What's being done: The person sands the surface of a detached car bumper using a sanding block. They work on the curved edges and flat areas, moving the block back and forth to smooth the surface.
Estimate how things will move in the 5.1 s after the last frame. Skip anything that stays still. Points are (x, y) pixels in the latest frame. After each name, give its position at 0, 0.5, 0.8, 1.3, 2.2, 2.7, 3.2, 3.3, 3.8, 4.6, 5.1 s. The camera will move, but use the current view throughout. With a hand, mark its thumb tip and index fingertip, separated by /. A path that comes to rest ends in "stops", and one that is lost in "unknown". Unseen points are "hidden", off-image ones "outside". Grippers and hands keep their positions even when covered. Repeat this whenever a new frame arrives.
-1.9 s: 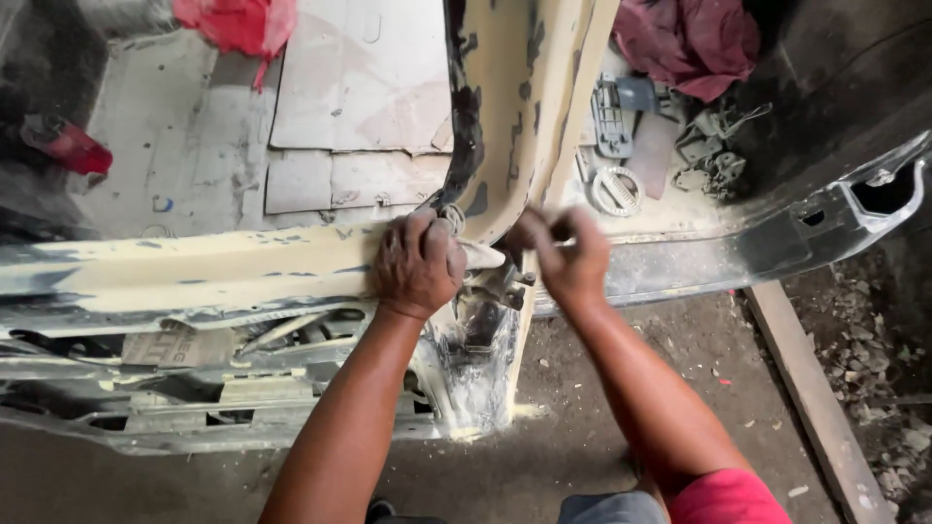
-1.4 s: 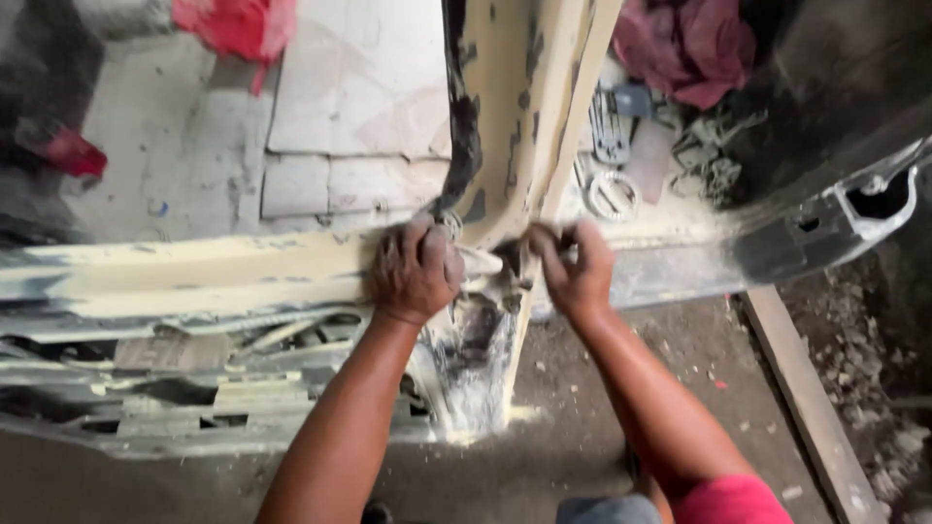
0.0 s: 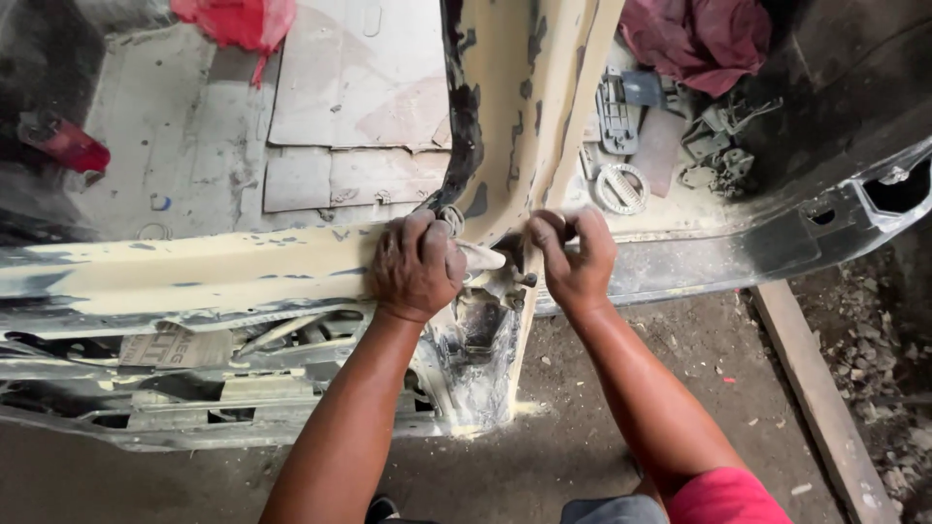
reddish-brown folded sandpaper: (546, 224) (541, 231) (538, 220) (543, 230) (542, 212) (541, 235) (540, 202) (540, 248) (565, 203) (561, 207) (558, 207)
right hand: (538, 222)/(552, 227) (540, 223)/(554, 229) (539, 216)/(556, 225) (540, 222)/(551, 224) (540, 212)/(564, 231) (545, 221)/(564, 233) (542, 197)/(563, 212) (545, 240)/(569, 259) (554, 205)/(567, 215) (552, 211)/(566, 226) (550, 213)/(567, 231)

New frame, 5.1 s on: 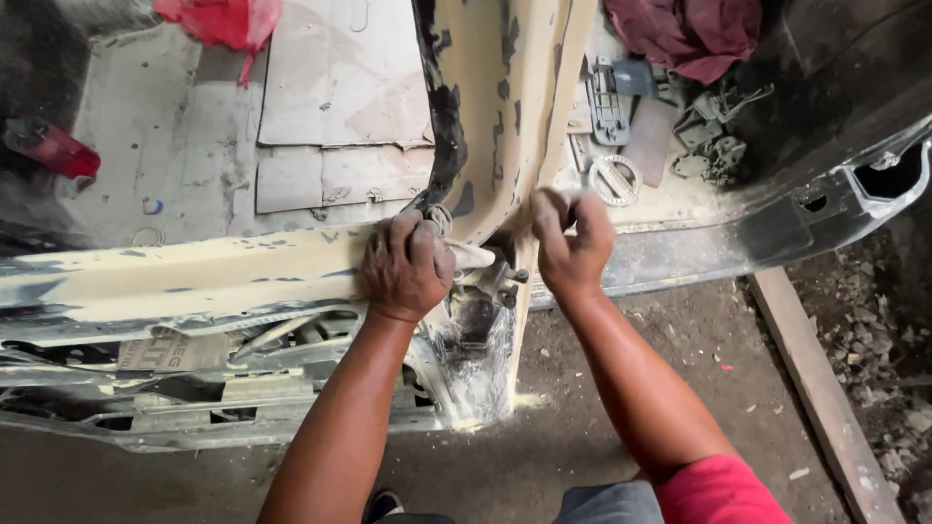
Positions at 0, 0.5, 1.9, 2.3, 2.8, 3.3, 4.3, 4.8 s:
reddish-brown folded sandpaper: (546, 202) (527, 243) (538, 204) (536, 227) (542, 202) (543, 204) (539, 201) (548, 134)
left hand: (438, 243)/(430, 225) (438, 239)/(430, 222) (440, 240)/(430, 225) (439, 238)/(429, 222) (438, 241)/(430, 223) (441, 245)/(431, 225) (436, 244)/(426, 224) (446, 267)/(427, 246)
right hand: (538, 208)/(555, 225) (531, 240)/(552, 260) (540, 200)/(558, 205) (543, 199)/(553, 203) (542, 201)/(550, 207) (541, 211)/(556, 215) (543, 194)/(553, 203) (546, 145)/(565, 156)

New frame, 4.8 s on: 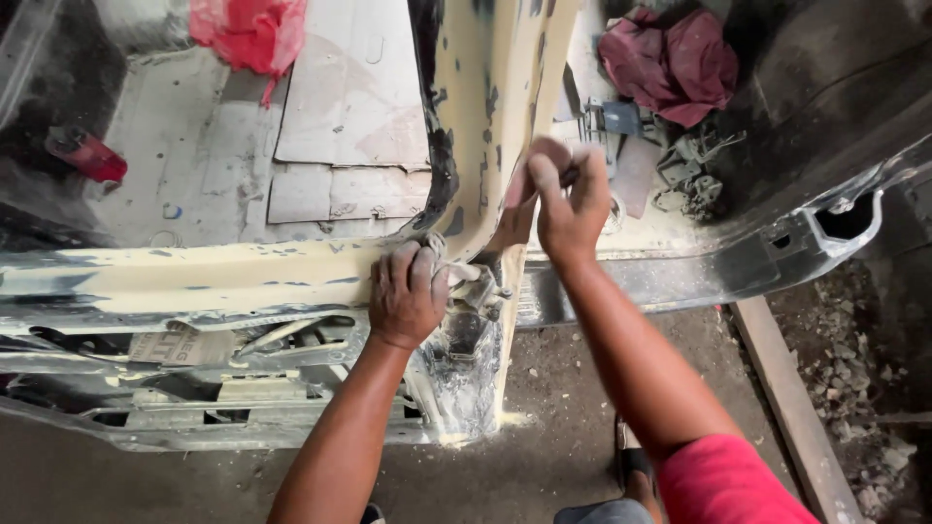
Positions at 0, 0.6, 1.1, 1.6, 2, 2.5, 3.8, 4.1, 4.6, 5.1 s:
reddish-brown folded sandpaper: (539, 160) (561, 262) (536, 300) (500, 235) (493, 236) (482, 251) (509, 229) (495, 243) stops
small whitish rag: (443, 256) (494, 187) (485, 227) (414, 240) (430, 233) stops
left hand: (442, 275)/(426, 254) (516, 215)/(509, 205) (512, 261)/(505, 248) (408, 250)/(404, 244) (431, 242)/(417, 225) (432, 246)/(420, 227) stops
right hand: (537, 170)/(553, 180) (566, 261)/(575, 271) (543, 294)/(551, 295) (499, 240)/(507, 241) (494, 237)/(493, 225) (496, 247)/(489, 246) (511, 238)/(506, 240) (499, 248)/(492, 257) (499, 243)/(496, 236) (500, 240)/(512, 257)

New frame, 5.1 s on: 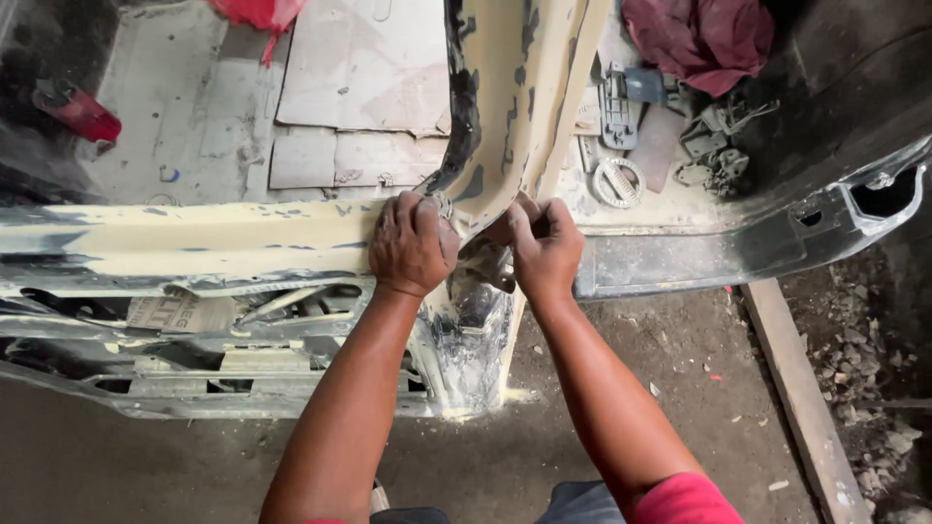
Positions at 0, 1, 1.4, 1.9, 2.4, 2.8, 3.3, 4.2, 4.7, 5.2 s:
reddish-brown folded sandpaper: (511, 217) (513, 220) (512, 222) (509, 226) (527, 212) (511, 227) (527, 212) (528, 205) (521, 215) (507, 229)
right hand: (515, 212)/(526, 230) (519, 206)/(541, 228) (524, 207)/(547, 227) (512, 213)/(535, 225) (520, 206)/(539, 219) (509, 222)/(533, 232) (519, 206)/(541, 222) (523, 206)/(548, 228) (525, 194)/(546, 217) (521, 212)/(539, 226)

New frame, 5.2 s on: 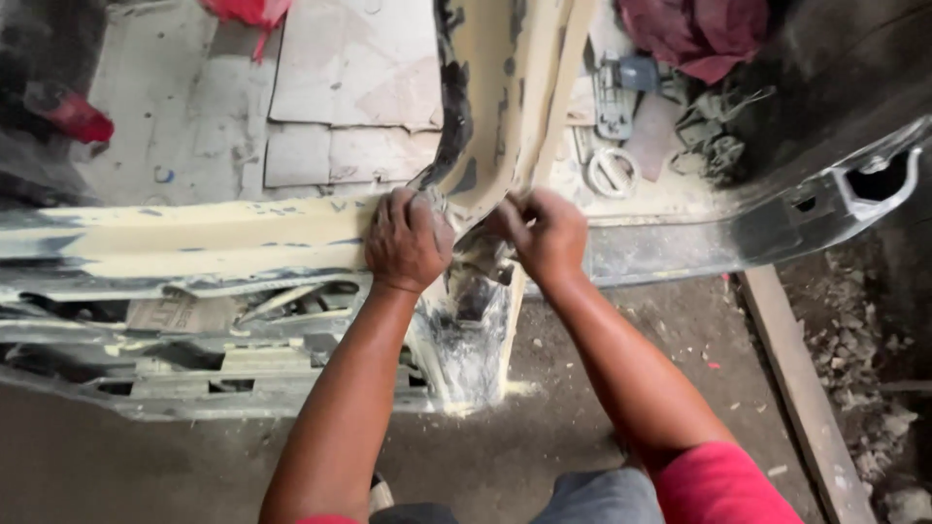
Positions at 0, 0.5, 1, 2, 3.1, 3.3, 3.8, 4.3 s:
reddish-brown folded sandpaper: (504, 215) (510, 214) (513, 223) (554, 274) (477, 219) (481, 211) (469, 266) (485, 247)
small whitish rag: (438, 202) (441, 208) (449, 216) (512, 139) (408, 211) (411, 217) (420, 226) (485, 286)
left hand: (440, 215)/(425, 198) (443, 218)/(429, 200) (456, 232)/(434, 205) (533, 192)/(532, 175) (414, 223)/(400, 212) (411, 218)/(397, 208) (416, 221)/(404, 212) (484, 259)/(479, 263)
right hand: (518, 197)/(535, 211) (506, 199)/(528, 208) (513, 214)/(534, 223) (562, 263)/(565, 272) (487, 207)/(476, 226) (487, 217)/(476, 223) (476, 264)/(470, 264) (498, 276)/(493, 247)

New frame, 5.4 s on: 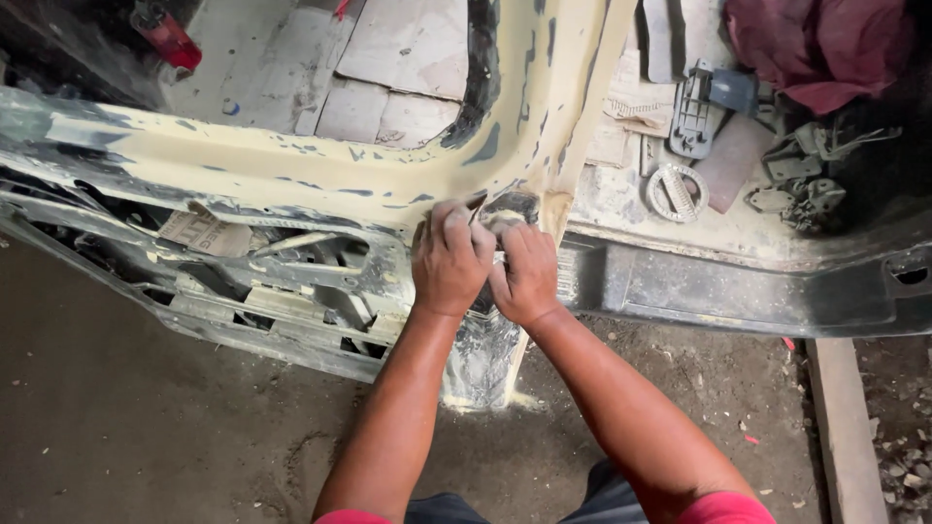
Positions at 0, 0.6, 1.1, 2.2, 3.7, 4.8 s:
small whitish rag: (498, 250) (503, 230) (500, 247) (508, 230) (492, 246) (493, 239)
left hand: (474, 218)/(463, 211) (494, 206)/(482, 215) (487, 212)/(478, 220) (491, 205)/(479, 221) (485, 209)/(470, 231) (488, 208)/(472, 229)

